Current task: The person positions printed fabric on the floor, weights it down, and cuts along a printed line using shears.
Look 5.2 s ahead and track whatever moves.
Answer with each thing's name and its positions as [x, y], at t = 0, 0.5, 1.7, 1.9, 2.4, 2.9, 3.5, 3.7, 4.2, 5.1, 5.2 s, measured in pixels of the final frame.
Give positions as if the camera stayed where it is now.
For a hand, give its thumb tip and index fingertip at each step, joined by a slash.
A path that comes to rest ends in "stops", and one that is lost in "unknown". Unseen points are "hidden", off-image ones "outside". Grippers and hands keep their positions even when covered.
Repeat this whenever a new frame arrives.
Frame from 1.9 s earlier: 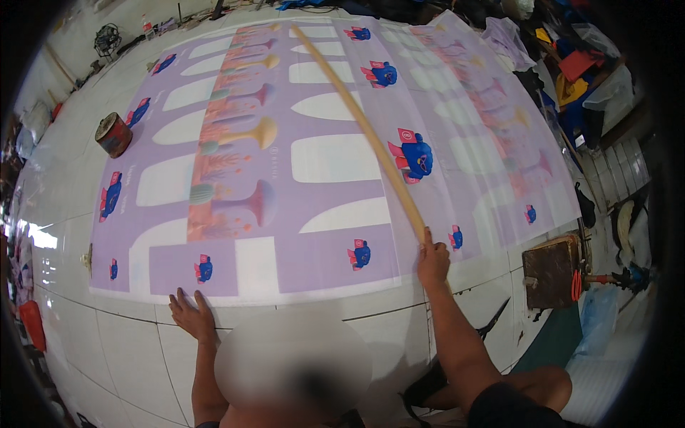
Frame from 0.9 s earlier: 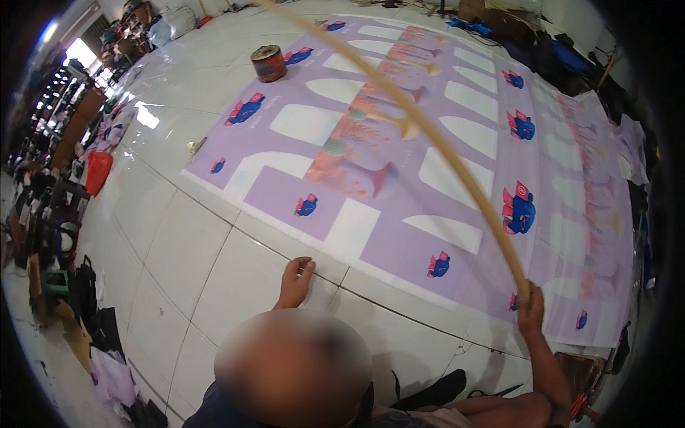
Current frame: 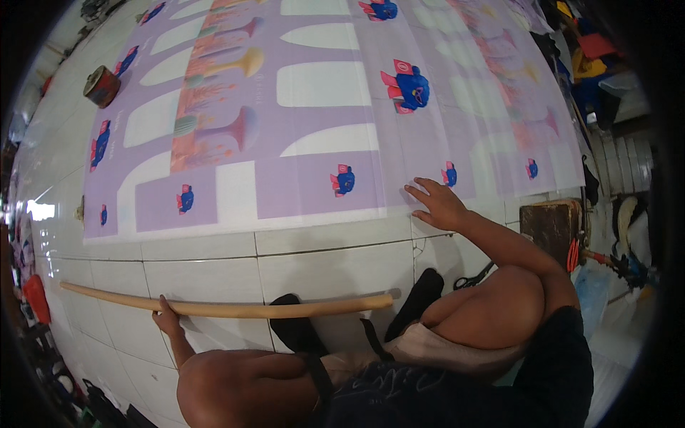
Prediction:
long cardboard tube: [209, 310] [223, 279] [175, 277] [153, 284] [142, 284] [117, 273] [294, 35] [301, 47] [319, 28] [421, 37] [418, 36]
left hand: [163, 297]/[163, 300] [211, 237]/[197, 221] [175, 274]/[160, 276] [143, 278]/[134, 278] [177, 280]/[153, 285] [151, 282]/[129, 282] [252, 146]/[235, 128] [215, 193]/[193, 181] [219, 212]/[194, 200] [195, 258]/[182, 254] [194, 259]/[181, 255]
right hand: [414, 214]/[406, 188] [428, 226]/[417, 203] [426, 206]/[426, 184] [420, 192]/[421, 175] [398, 186]/[398, 170] [340, 171]/[338, 158] [360, 115]/[363, 97] [359, 112]/[361, 94] [372, 105]/[378, 88] [448, 151]/[459, 140] [446, 154]/[457, 143]

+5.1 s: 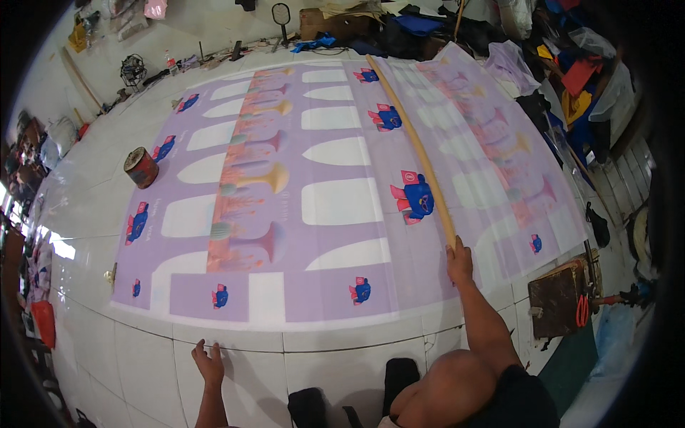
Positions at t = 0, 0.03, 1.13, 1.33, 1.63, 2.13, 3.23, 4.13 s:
long cardboard tube: [417, 147] [415, 146] [181, 374] [189, 375] [226, 365] stops
black fabric shears: [482, 359] [482, 359] [482, 359] [489, 352] [488, 365] [415, 361] [401, 350] [397, 349]
left hand: [215, 346]/[202, 341] [214, 347]/[202, 342] [179, 362]/[184, 374] [173, 356]/[161, 360] [272, 340]/[273, 323] [376, 327]/[378, 316] [386, 319]/[387, 316] [388, 321]/[389, 318]
right hand: [449, 248]/[459, 236] [447, 252]/[457, 239] [449, 330]/[456, 325] [468, 359]/[478, 358] [471, 372]/[479, 377] [422, 386]/[425, 386] [402, 366]/[398, 370] [399, 362]/[397, 370]

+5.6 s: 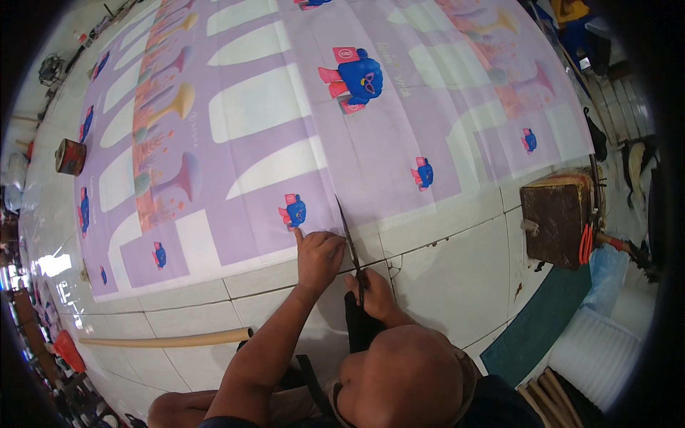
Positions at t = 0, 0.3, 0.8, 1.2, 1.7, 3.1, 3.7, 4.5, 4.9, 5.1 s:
black fabric shears: [353, 254] [350, 245] [350, 238] [348, 232] [350, 230] [319, 141] [302, 87] [291, 50] stops
left hand: [341, 245]/[342, 242] [339, 247]/[340, 242] [340, 255]/[342, 238] [343, 261]/[342, 237] [351, 265]/[345, 237] [354, 269]/[349, 235] [354, 273]/[351, 241] [353, 272]/[350, 239] [298, 100]/[274, 82] [301, 98]/[275, 80]
right hand: [346, 280]/[359, 288] [343, 270]/[356, 278] [344, 264]/[357, 273] [341, 259]/[352, 268] [346, 255]/[356, 270] [310, 158]/[327, 181] [291, 101]/[311, 118] [279, 55]/[292, 74] stops

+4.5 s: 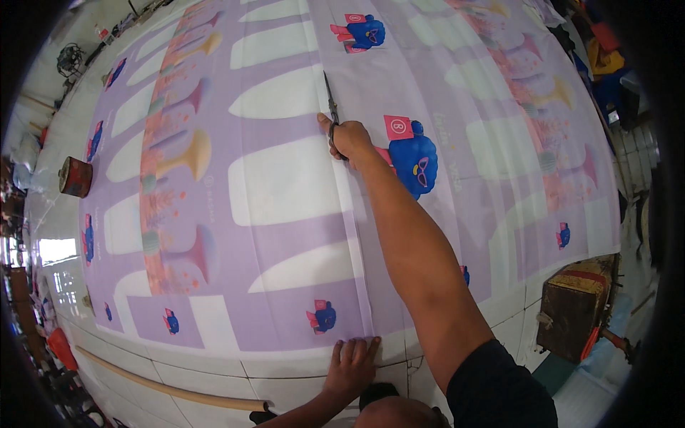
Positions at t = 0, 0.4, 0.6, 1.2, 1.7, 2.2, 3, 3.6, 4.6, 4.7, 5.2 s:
black fabric shears: [333, 111] [330, 109] [331, 111] [334, 125] [331, 109] [324, 70] [316, 37] [313, 26] [313, 22] stops
left hand: [373, 365]/[376, 338] [338, 182]/[310, 154] [341, 177]/[311, 149] [344, 192]/[315, 164] [348, 200]/[318, 173] [349, 204]/[319, 175] [351, 207]/[321, 179] [353, 207]/[323, 179] [319, 59]/[298, 42] stops
right hand: [318, 116]/[332, 143] [318, 115]/[330, 143] [319, 117]/[331, 145] [324, 143]/[337, 165] [320, 126]/[333, 147] [312, 82]/[328, 100] [307, 42]/[321, 60] [302, 31]/[315, 47] [305, 27]/[316, 43] [305, 29]/[315, 45] [303, 23]/[313, 39]

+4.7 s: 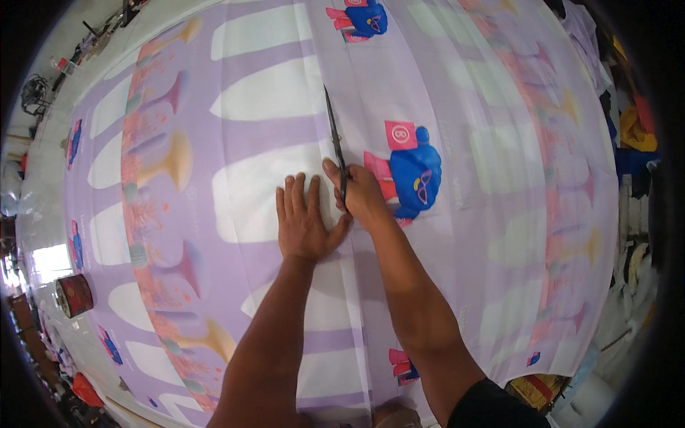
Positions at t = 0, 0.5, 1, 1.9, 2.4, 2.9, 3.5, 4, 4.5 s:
black fabric shears: [336, 141] [325, 102] [324, 97] [310, 42] [304, 16] outside outside outside outside
left hand: [346, 215]/[313, 178] [348, 220]/[312, 182] [348, 220]/[314, 185] [349, 225]/[315, 188] [349, 228]/[316, 191] [352, 234]/[319, 196] [353, 239]/[323, 204] [355, 242]/[324, 211] [353, 236]/[323, 201]
right hand: [325, 161]/[340, 189] [320, 143]/[335, 171] [319, 145]/[338, 167] [309, 86]/[325, 116] [300, 53]/[317, 73] [295, 27]/[311, 45] [296, 14]/[310, 32] outside/[301, 8] outside/[310, 5]

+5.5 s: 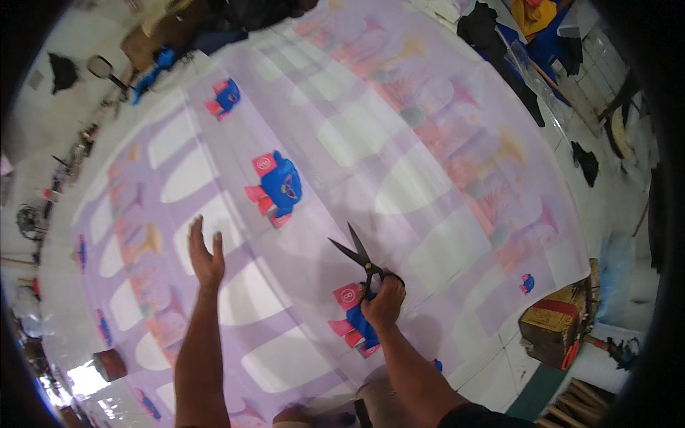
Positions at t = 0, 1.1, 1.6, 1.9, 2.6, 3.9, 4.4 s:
black fabric shears: [365, 263] [470, 404] outside stops
lilac printed fabric sheet: [396, 166] [396, 166] [418, 237] [393, 171] hidden hidden hidden
left hand: [220, 242]/[204, 225] outside outside outside unknown
right hand: [363, 288]/[386, 274] [450, 404]/[456, 401] [432, 353]/[431, 348] [531, 274]/[531, 268] unknown

